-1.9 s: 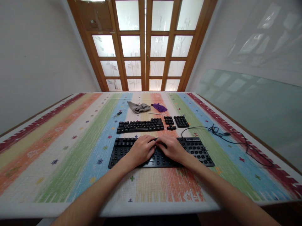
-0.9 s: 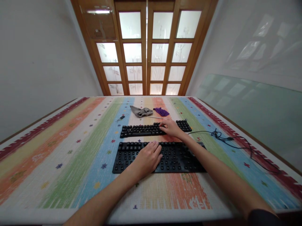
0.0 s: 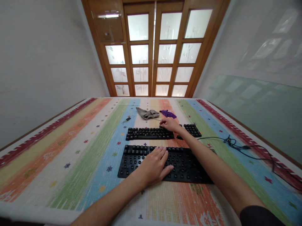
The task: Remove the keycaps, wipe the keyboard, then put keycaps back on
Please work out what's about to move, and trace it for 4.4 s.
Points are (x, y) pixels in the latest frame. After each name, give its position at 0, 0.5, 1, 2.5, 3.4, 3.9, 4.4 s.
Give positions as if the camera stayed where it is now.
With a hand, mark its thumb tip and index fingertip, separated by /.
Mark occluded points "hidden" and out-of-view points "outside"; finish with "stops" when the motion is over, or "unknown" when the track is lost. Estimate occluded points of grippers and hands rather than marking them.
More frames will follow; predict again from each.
black keycap: (160, 124) (159, 124) (163, 127) (171, 151) (169, 150) hidden hidden
left hand: (173, 168)/(169, 153) (175, 171)/(169, 153) (174, 171)/(169, 154) (171, 162)/(170, 156) (171, 164)/(172, 158) stops
right hand: (162, 125)/(160, 125) (162, 126)/(159, 126) (164, 128)/(163, 125) (173, 154)/(172, 152) (172, 158)/(171, 159) (171, 161)/(169, 159) (172, 162)/(168, 159)

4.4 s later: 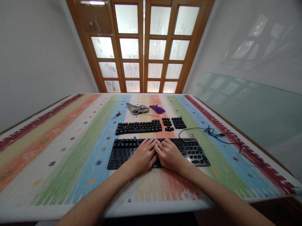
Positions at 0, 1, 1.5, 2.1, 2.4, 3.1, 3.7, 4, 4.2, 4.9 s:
black keycap: hidden hidden (152, 120) (154, 117) (159, 128) (159, 141) (160, 141) (160, 141) (160, 141) hidden
right hand: (159, 151)/(155, 149) (159, 124)/(156, 125) (154, 120)/(152, 121) (154, 118)/(154, 114) (160, 130)/(159, 125) (164, 144)/(161, 140) (164, 145)/(162, 144) (164, 145)/(161, 143) (163, 145)/(160, 143) (163, 145)/(162, 146)

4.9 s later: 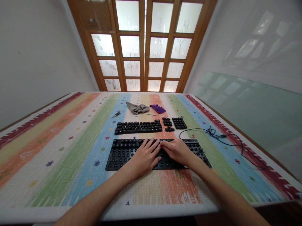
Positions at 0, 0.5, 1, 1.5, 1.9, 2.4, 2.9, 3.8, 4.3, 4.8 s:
black keycap: (159, 121) (159, 121) (159, 121) (155, 120) (155, 117) (163, 137) (166, 142) (165, 142) stops
right hand: (164, 146)/(162, 147) (163, 140)/(160, 141) (160, 122)/(157, 122) (157, 120)/(156, 121) (157, 118)/(155, 117) (165, 136)/(164, 135) (170, 146)/(168, 146) (169, 146)/(165, 147) stops

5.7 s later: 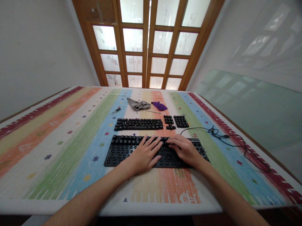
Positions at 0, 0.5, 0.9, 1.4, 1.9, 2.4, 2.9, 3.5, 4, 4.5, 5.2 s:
black keycap: hidden hidden hidden hidden hidden hidden (119, 119) (119, 119) (119, 119) (113, 118) (109, 145)
right hand: (171, 144)/(166, 145) (168, 147)/(165, 148) (166, 147)/(166, 149) (169, 148)/(164, 149) (173, 141)/(169, 141) (149, 153)/(144, 137) (149, 155)/(143, 137) (148, 157)/(144, 136) (147, 157)/(144, 136) (148, 157)/(144, 136) (133, 154)/(129, 145)

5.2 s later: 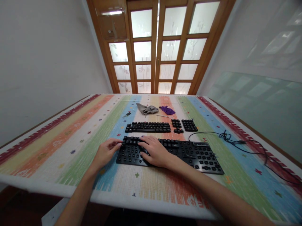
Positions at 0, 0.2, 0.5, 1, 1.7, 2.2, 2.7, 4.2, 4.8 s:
right hand: (141, 153)/(138, 145) (128, 152)/(127, 147) (124, 148)/(126, 145) (124, 147)/(126, 145) (123, 148)/(124, 147) (123, 149)/(124, 147) (122, 149)/(124, 148) (134, 122)/(133, 123) (132, 121)/(132, 121)

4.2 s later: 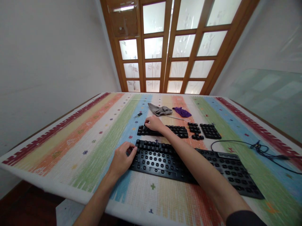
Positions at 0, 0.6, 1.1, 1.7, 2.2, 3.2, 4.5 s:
black keycap: (145, 126) (145, 122) (142, 148) stops
left hand: (136, 148)/(136, 151) (136, 148)/(136, 150) (140, 152)/(140, 150) (140, 153)/(141, 152) stops
right hand: (147, 124)/(145, 125) (145, 123)/(144, 123) (143, 151)/(143, 151) (142, 154)/(143, 155) (142, 153)/(143, 154) (142, 154)/(142, 154) (142, 156)/(141, 154)

